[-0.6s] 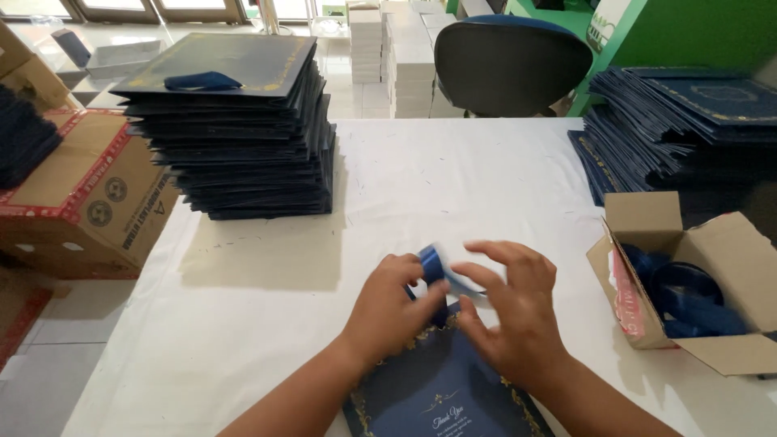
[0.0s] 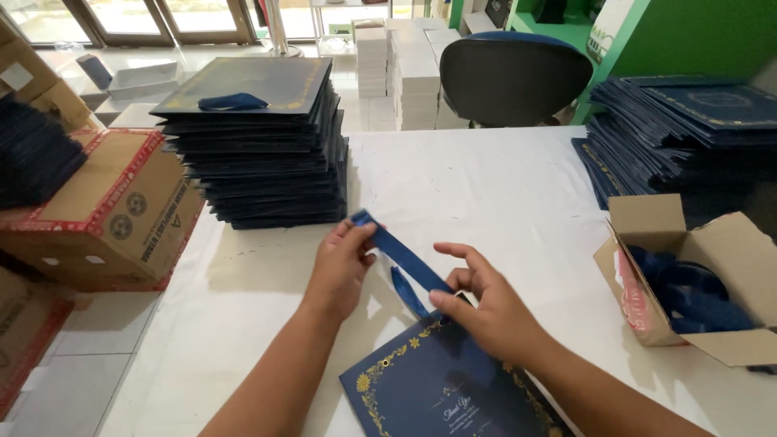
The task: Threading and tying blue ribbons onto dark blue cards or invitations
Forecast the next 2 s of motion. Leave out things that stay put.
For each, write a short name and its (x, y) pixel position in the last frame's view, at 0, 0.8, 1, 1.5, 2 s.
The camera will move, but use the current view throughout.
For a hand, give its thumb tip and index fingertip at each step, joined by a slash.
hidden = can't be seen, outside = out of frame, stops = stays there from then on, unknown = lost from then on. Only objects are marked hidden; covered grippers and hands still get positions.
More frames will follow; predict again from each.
blue satin ribbon: (403, 257) (432, 283) (415, 293) (439, 296) (422, 300)
dark blue thank-you card with gold border: (447, 391) (452, 407) (445, 391) stops
left hand: (373, 227)/(368, 220) (442, 305)/(447, 309) (420, 304)/(417, 315) (429, 296)/(422, 311) (408, 275)/(411, 294)
right hand: (434, 293)/(432, 249) (431, 290)/(428, 245) (433, 299)/(427, 259) (432, 295)/(430, 257) (425, 297)/(427, 288)

